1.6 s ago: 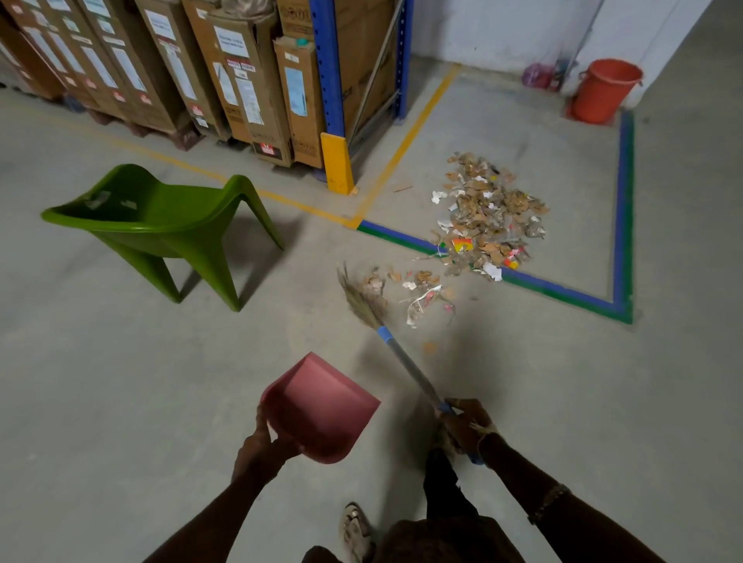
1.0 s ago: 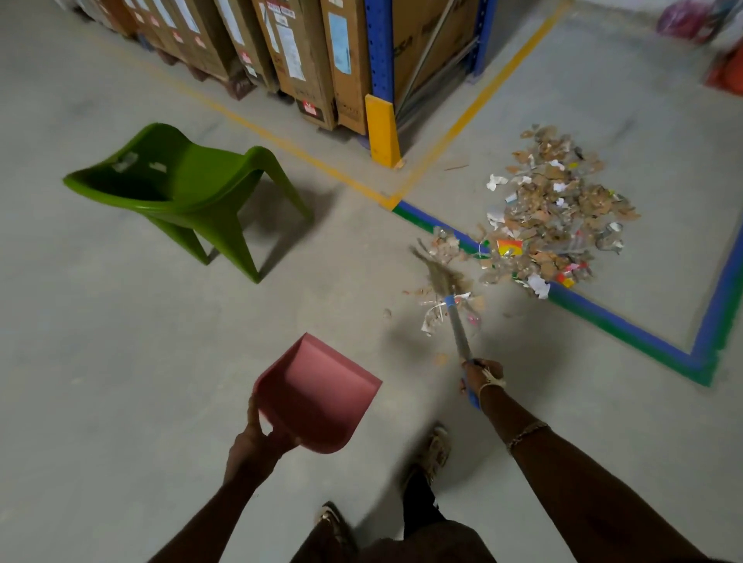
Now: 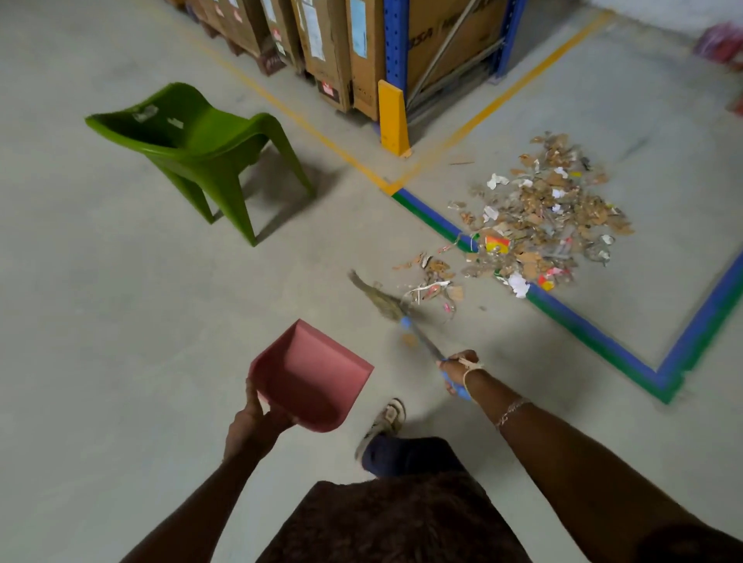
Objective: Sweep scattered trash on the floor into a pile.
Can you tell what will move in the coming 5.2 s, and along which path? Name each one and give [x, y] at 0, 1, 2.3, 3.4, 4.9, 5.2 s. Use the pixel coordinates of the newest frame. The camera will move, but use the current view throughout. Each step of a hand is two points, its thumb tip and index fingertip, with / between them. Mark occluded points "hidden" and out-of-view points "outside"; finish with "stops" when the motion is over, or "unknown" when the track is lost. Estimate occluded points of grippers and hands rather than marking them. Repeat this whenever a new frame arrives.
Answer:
pink plastic dustpan: [310, 376] [434, 443] [506, 561] [443, 413] [375, 314] [388, 320]
grass broom with blue and silver handle: [413, 330] [492, 373] [570, 438] [487, 302] [489, 298] [548, 292]
left hand: [298, 411]/[250, 374] [441, 494]/[375, 458] outside [452, 470]/[384, 432] [357, 338]/[326, 304] [372, 345]/[340, 309]
right hand: [439, 369]/[448, 368] [554, 419]/[555, 421] [638, 478]/[627, 465] [520, 340]/[513, 338] [508, 354]/[510, 363] [567, 370]/[573, 363]

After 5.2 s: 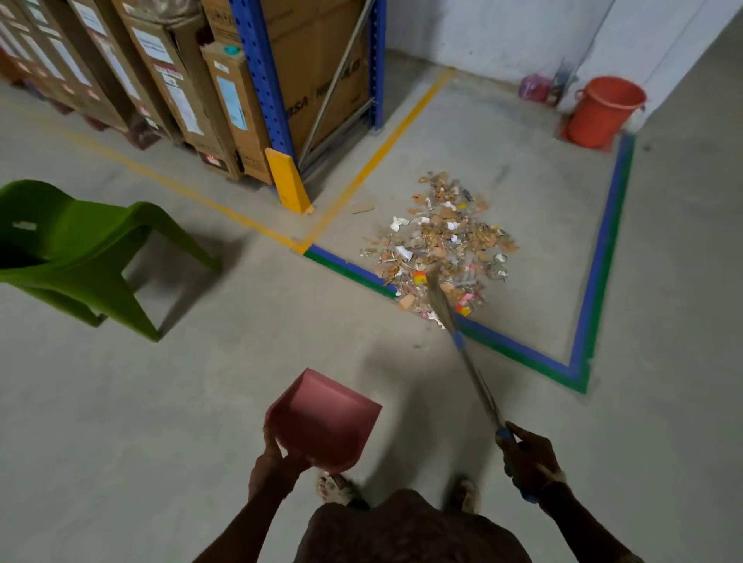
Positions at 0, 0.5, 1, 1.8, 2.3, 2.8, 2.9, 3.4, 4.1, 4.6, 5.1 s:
pink plastic dustpan: [323, 420] [377, 437] [366, 421] [237, 333] [255, 272] [238, 251] [225, 251] [197, 238] [235, 193] [264, 162] [286, 145]
grass broom with blue and silver handle: [467, 358] [503, 415] [506, 392] [319, 278] [376, 243] [291, 249] [269, 257] [285, 243] [297, 182] [340, 168] [358, 163]
left hand: [312, 457]/[267, 424] [372, 482]/[322, 448] [357, 459]/[311, 427] [225, 367]/[189, 339] [238, 291]/[212, 260] [217, 264]/[208, 234] [201, 261]/[198, 235] [169, 250]/[170, 221] [206, 205]/[209, 179] [241, 163]/[237, 137] [266, 148]/[274, 123]
right hand: [501, 435]/[504, 424] [554, 473]/[554, 476] [567, 495]/[565, 473] [344, 325]/[345, 323] [369, 278]/[372, 284] [286, 299]/[290, 298] [265, 300]/[270, 304] [259, 281]/[264, 289] [286, 221]/[291, 224] [323, 185]/[322, 192] [325, 200]/[337, 201]

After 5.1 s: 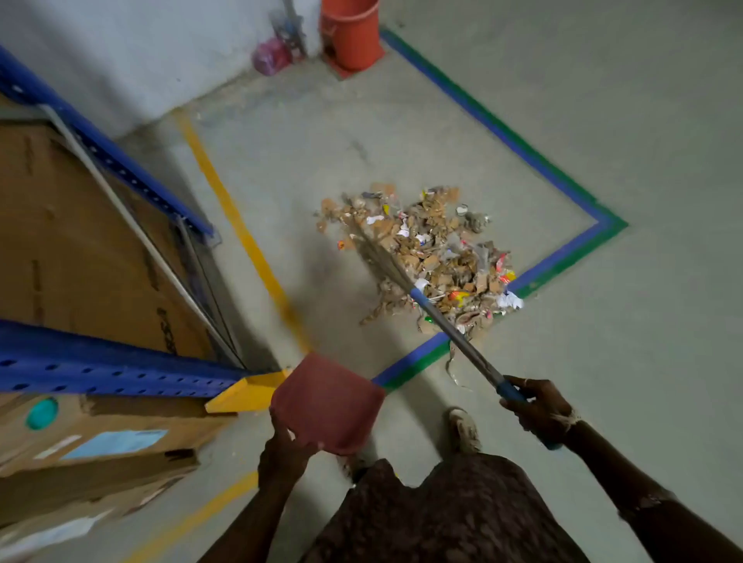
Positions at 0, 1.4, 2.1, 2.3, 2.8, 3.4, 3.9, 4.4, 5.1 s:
pink plastic dustpan: [327, 404] [328, 475] [337, 472] [334, 450] [308, 367] [262, 252] [235, 186] [224, 151] [228, 144]
grass broom with blue and silver handle: [438, 318] [483, 528] [535, 427] [514, 408] [418, 316] [356, 194] [280, 178] [296, 165] [283, 141]
left hand: [326, 444]/[270, 404] [306, 522]/[275, 448] [312, 516]/[281, 448] [307, 489]/[273, 425] [285, 403]/[251, 354] unknown
right hand: [506, 405]/[503, 383] outside [582, 528]/[583, 514] [552, 524]/[574, 500] [426, 436]/[427, 442] [361, 254]/[368, 261] [289, 207]/[295, 215] [280, 196]/[280, 204] [267, 183]/[268, 187]

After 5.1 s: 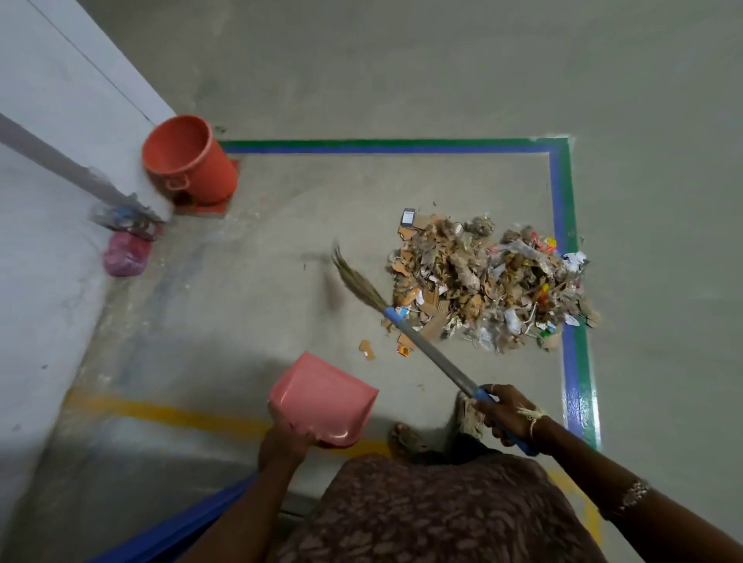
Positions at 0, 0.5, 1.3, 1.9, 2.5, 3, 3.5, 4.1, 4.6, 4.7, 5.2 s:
pink plastic dustpan: [323, 400] [342, 405] [324, 371] [308, 363] [328, 322] [350, 270] [351, 248] [296, 236] [250, 250] [251, 247] [275, 229]
grass broom with blue and silver handle: [418, 340] [451, 379] [461, 363] [462, 420] [458, 368] [473, 302] [414, 296] [291, 309] [267, 353] [264, 350] [266, 322]
left hand: [318, 433]/[267, 402] [338, 449]/[284, 417] [310, 407]/[270, 363] [286, 398]/[262, 344] [306, 352]/[282, 299] [326, 291]/[308, 238] [322, 261]/[324, 216] [264, 247]/[273, 203] [216, 256]/[231, 212] [217, 253]/[232, 209] [242, 232]/[261, 191]
right hand: [478, 402]/[476, 404] [496, 425]/[508, 432] [524, 460]/[525, 443] [510, 504]/[518, 499] [516, 475]/[517, 467] [467, 415]/[461, 417] [361, 365]/[345, 372] [265, 312]/[275, 332] [219, 371]/[233, 369] [212, 381]/[227, 371] [209, 352]/[216, 347]

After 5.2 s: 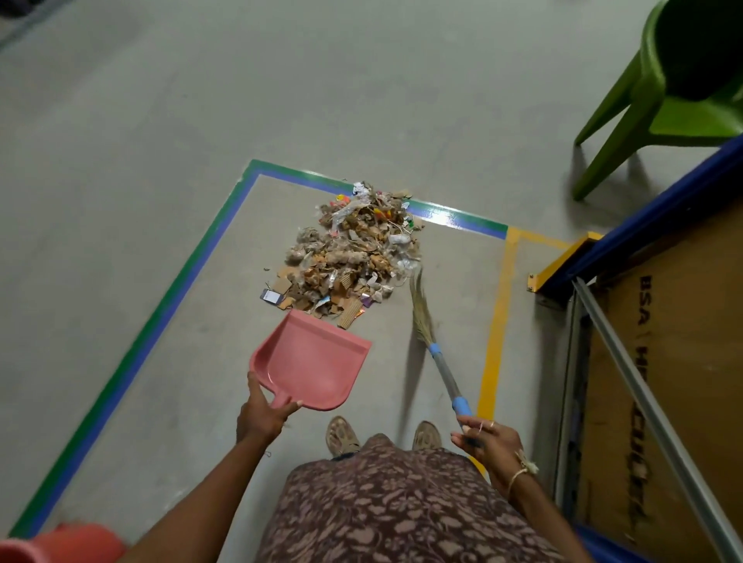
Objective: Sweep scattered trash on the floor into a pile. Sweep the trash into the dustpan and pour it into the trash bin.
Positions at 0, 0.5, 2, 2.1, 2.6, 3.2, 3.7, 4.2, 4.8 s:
pink plastic dustpan: [309, 361] [308, 340] [334, 294] [337, 294] [306, 297] [255, 317] [229, 342] [244, 320] [293, 317]
grass broom with blue and silver handle: [439, 360] [415, 350] [452, 326] [451, 315] [426, 306] [380, 313] [343, 331] [380, 310] [422, 293]
left hand: [300, 403]/[250, 371] [295, 379]/[253, 339] [320, 318]/[287, 282] [321, 316]/[291, 279] [291, 318]/[263, 281] [243, 340]/[209, 306] [216, 369]/[177, 340] [232, 346]/[198, 314] [286, 334]/[263, 314]
right hand: [465, 432]/[459, 423] [458, 396]/[441, 403] [461, 328]/[464, 344] [460, 326]/[463, 338] [421, 310]/[427, 317] [394, 336]/[404, 340] [346, 336]/[359, 335] [397, 332]/[411, 337] [422, 304]/[429, 301]

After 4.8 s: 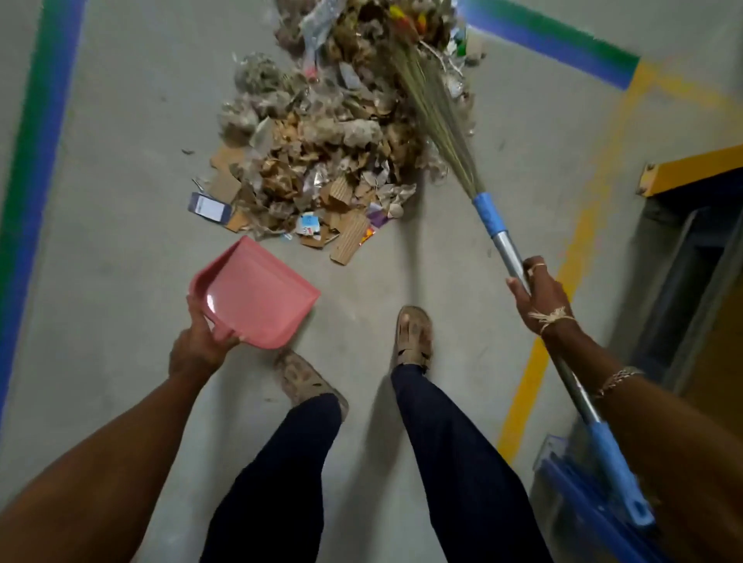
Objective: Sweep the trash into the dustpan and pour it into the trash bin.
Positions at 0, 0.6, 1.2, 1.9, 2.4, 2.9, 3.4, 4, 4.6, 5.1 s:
pink plastic dustpan: [253, 294] [267, 258] [260, 247] [261, 254] [260, 255] [261, 256] [268, 269] [227, 296] [44, 466] outside
grass broom with blue and silver handle: [511, 255] [431, 279] [394, 221] [386, 242] [368, 252] [402, 230] [386, 277] [394, 275] [423, 451] outside
left hand: [243, 335]/[188, 296] [267, 291]/[217, 270] [254, 278]/[206, 251] [257, 280]/[210, 257] [258, 282]/[216, 258] [254, 282]/[215, 257] [263, 286]/[216, 265] [223, 323]/[146, 302] [34, 533]/outside outside
right hand: [510, 281]/[524, 274] [445, 317]/[453, 312] [423, 262]/[415, 235] [417, 261]/[429, 264] [395, 267]/[405, 264] [419, 257]/[424, 239] [419, 300]/[413, 284] [451, 291]/[448, 290] [570, 508]/[555, 495] outside

